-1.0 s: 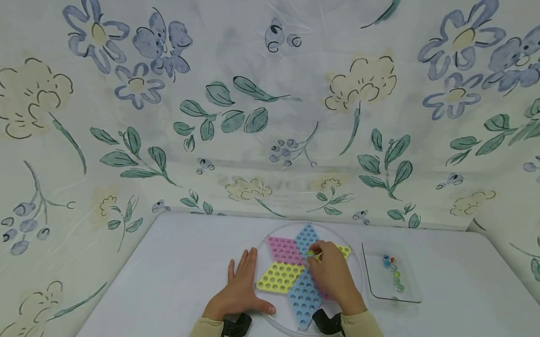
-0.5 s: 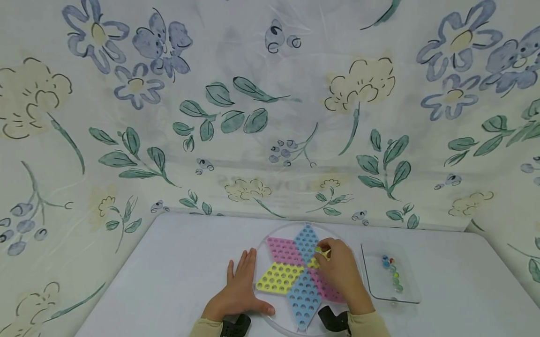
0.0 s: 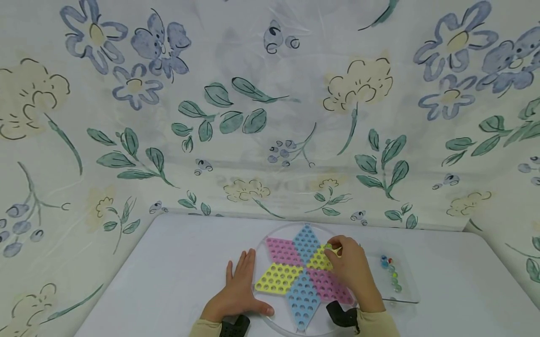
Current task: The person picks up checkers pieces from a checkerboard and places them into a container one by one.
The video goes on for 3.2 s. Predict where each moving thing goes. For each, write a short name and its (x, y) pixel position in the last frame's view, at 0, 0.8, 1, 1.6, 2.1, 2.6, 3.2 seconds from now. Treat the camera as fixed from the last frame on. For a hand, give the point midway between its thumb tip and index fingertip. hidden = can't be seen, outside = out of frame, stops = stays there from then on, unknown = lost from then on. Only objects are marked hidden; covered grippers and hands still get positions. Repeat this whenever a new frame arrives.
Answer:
yellow-green glass marble: (328, 247) (344, 244) (347, 245) (353, 243) (360, 244) (366, 246) hidden
right hand: (313, 246) (328, 243) (330, 243) (337, 243) (344, 243) (351, 244) (349, 242)

